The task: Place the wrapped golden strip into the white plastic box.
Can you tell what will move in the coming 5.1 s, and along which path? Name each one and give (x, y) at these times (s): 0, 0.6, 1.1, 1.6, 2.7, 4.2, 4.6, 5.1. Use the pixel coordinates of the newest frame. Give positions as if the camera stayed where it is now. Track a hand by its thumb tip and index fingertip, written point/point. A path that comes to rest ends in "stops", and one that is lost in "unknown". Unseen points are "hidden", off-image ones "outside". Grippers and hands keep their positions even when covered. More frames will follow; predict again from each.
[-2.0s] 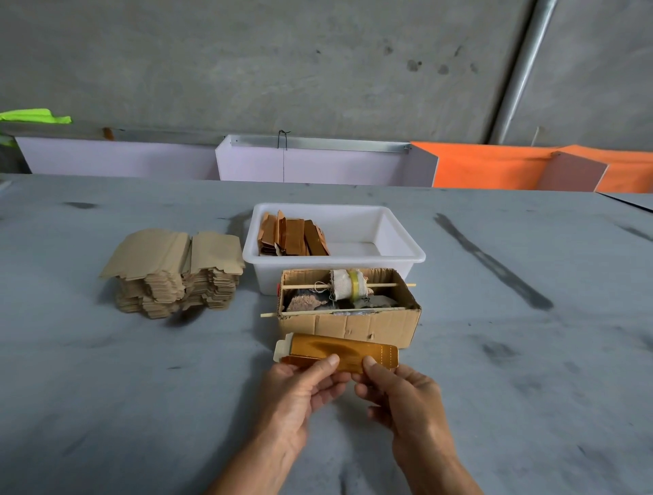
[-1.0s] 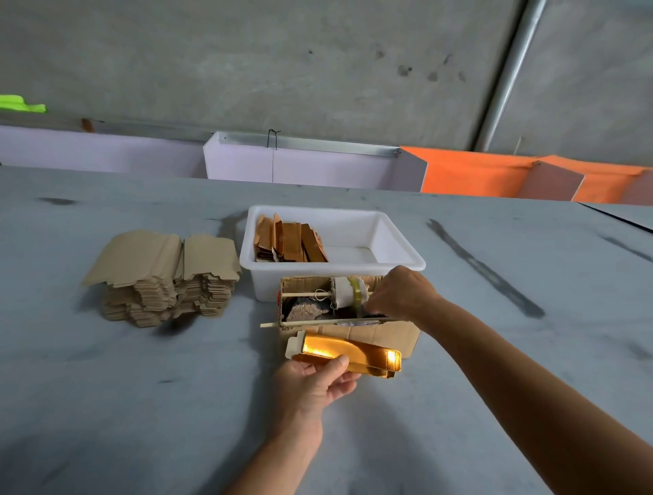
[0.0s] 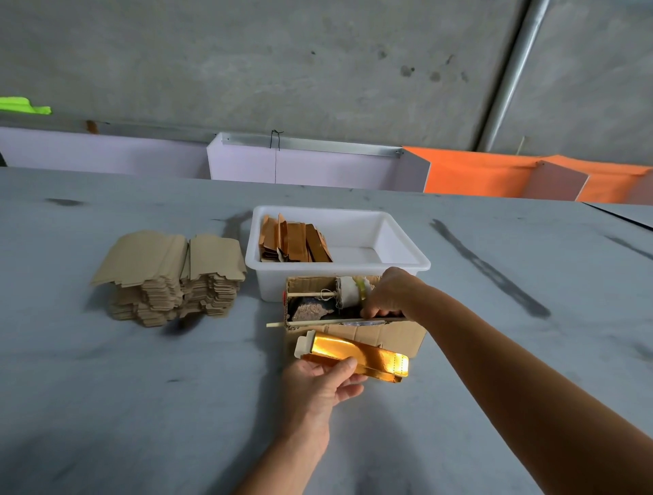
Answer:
left hand: (355, 360)/(345, 354) (357, 362)/(350, 355) (358, 362)/(352, 355) (355, 352)/(348, 345) (355, 351)/(343, 349) (358, 356)/(349, 354) (356, 356)/(350, 355) (353, 372)/(350, 370)
right hand: (358, 314)/(375, 298) (368, 309)/(373, 303) (375, 315)/(378, 296) (376, 319)/(382, 305) (366, 333)/(382, 318) (366, 353)/(384, 342) (365, 376)/(382, 368) (355, 392)/(359, 383)

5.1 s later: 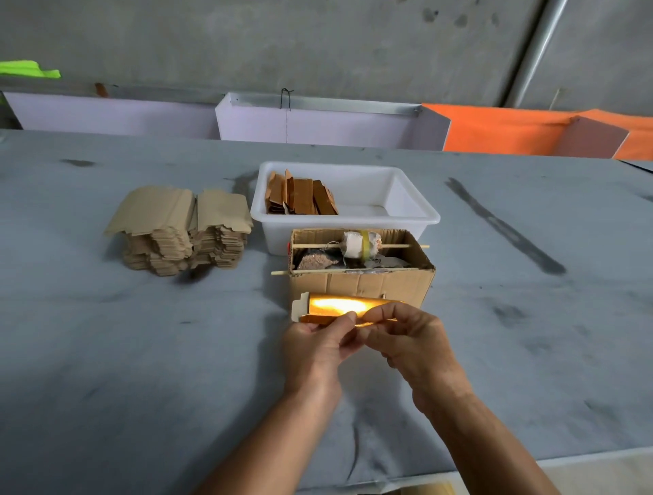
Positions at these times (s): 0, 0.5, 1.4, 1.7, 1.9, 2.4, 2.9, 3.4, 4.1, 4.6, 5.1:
folded golden cardstock sleeve: (345, 309) (340, 316) (341, 317) (342, 318) (343, 313) (345, 309) (349, 307) (355, 309) (366, 322) (371, 321) (365, 322)
left hand: (354, 317)/(352, 315) (352, 323)/(344, 324) (357, 315)/(348, 317) (354, 316)/(342, 315) (350, 307)/(330, 307) (352, 306)/(337, 310) (354, 301)/(335, 302) (361, 307)/(343, 299) (364, 313)/(350, 308) (359, 321)/(353, 318) (340, 310)/(341, 322)
right hand: (355, 334)/(359, 326) (351, 339)/(351, 324) (349, 339)/(349, 323) (347, 338)/(361, 307) (351, 330)/(374, 292) (352, 325)/(391, 281) (357, 320)/(402, 286) (360, 322)/(405, 290) (360, 321)/(374, 322) (367, 319)/(380, 323) (380, 322)/(383, 323)

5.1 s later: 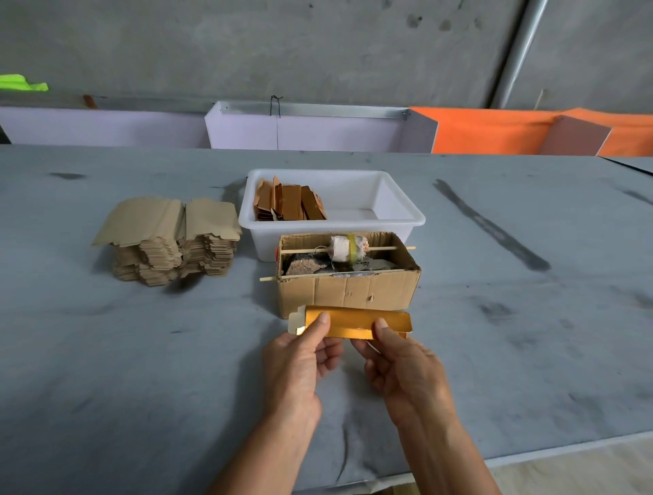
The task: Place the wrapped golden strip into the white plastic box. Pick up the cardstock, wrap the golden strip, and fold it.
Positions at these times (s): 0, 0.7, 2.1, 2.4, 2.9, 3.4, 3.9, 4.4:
folded golden cardstock sleeve: (352, 324) (362, 319) (308, 185) (293, 182) (289, 190) (282, 193) stops
left hand: (328, 313)/(329, 324) (321, 320)/(316, 313) (296, 213)/(297, 200) (292, 212)/(294, 199) (285, 199)/(292, 207) (286, 200)/(291, 227) (241, 218)/(247, 234) (221, 253)/(226, 254)
right hand: (367, 323)/(370, 323) (361, 320)/(370, 321) (320, 198)/(316, 202) (305, 192)/(305, 190) (301, 193)/(298, 196) (299, 206)/(293, 211) (255, 201)/(253, 204) (216, 216)/(218, 202)

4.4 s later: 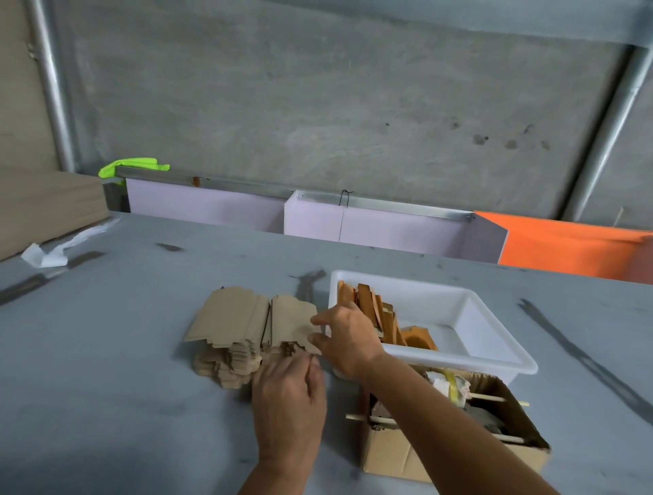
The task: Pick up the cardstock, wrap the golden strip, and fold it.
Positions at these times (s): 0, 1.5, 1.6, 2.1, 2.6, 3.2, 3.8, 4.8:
golden cardstock blank with brown back: (294, 322) (291, 313) (290, 311) (322, 289) (414, 458) outside stops
left hand: (308, 372)/(313, 376) (301, 385)/(303, 398) (302, 385)/(303, 398) (289, 349)/(297, 369) (373, 417)/(371, 411) outside outside outside
right hand: (306, 328)/(308, 310) (298, 328)/(295, 324) (301, 326)/(296, 322) (356, 292)/(351, 299) (462, 456)/(459, 456) outside outside outside

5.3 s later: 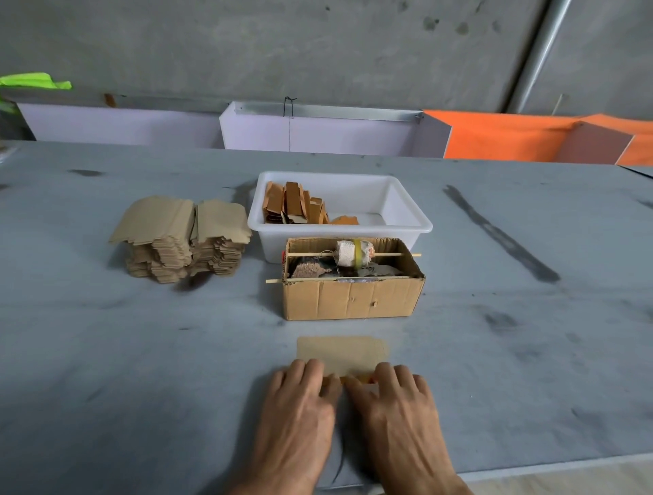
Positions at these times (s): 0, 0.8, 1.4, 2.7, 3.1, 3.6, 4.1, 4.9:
golden cardstock blank with brown back: (343, 358) (343, 361) (337, 363) (337, 370) (342, 371) (334, 371) (331, 375) (354, 330)
left hand: (329, 406)/(331, 406) (322, 334)/(315, 321) (320, 344)/(319, 340) (303, 369)/(310, 379) (322, 369)/(326, 367) (288, 392)/(302, 377) (300, 339)/(306, 344) (295, 327)/(314, 314)
right hand: (364, 401)/(357, 397) (378, 351)/(376, 354) (352, 331)/(341, 324) (366, 374)/(355, 374) (364, 367)/(348, 371) (383, 364)/(364, 363) (374, 358)/(361, 339) (387, 350)/(382, 356)

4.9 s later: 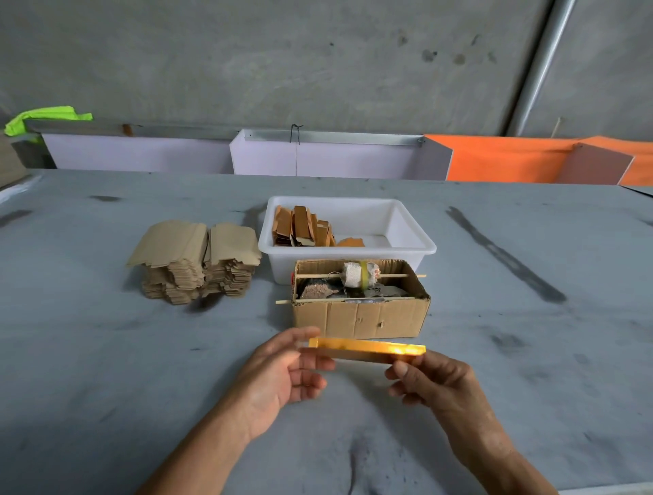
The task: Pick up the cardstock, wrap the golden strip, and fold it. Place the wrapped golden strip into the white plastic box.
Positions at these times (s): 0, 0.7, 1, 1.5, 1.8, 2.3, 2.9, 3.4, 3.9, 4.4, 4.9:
golden cardstock blank with brown back: (362, 350) (359, 345) (355, 346) (356, 344) (353, 342) (352, 344) (347, 347) (347, 341) (349, 341) (348, 340) (359, 337)
left hand: (305, 347)/(323, 334) (335, 346)/(333, 351) (328, 348)/(332, 357) (335, 352)/(329, 350) (327, 350)/(325, 346) (337, 354)/(331, 358) (334, 356)/(329, 360) (332, 349)/(309, 331) (350, 358)/(332, 342) (332, 347)/(330, 345) (329, 347)/(330, 338)
right hand: (394, 370)/(390, 376) (400, 354)/(394, 360) (398, 350)/(392, 361) (390, 353)/(385, 358) (388, 356)/(383, 360) (386, 360)/(384, 367) (383, 366)/(387, 370) (371, 359)/(393, 343) (358, 360)/(363, 353) (370, 357)/(370, 354) (393, 348)/(394, 343)

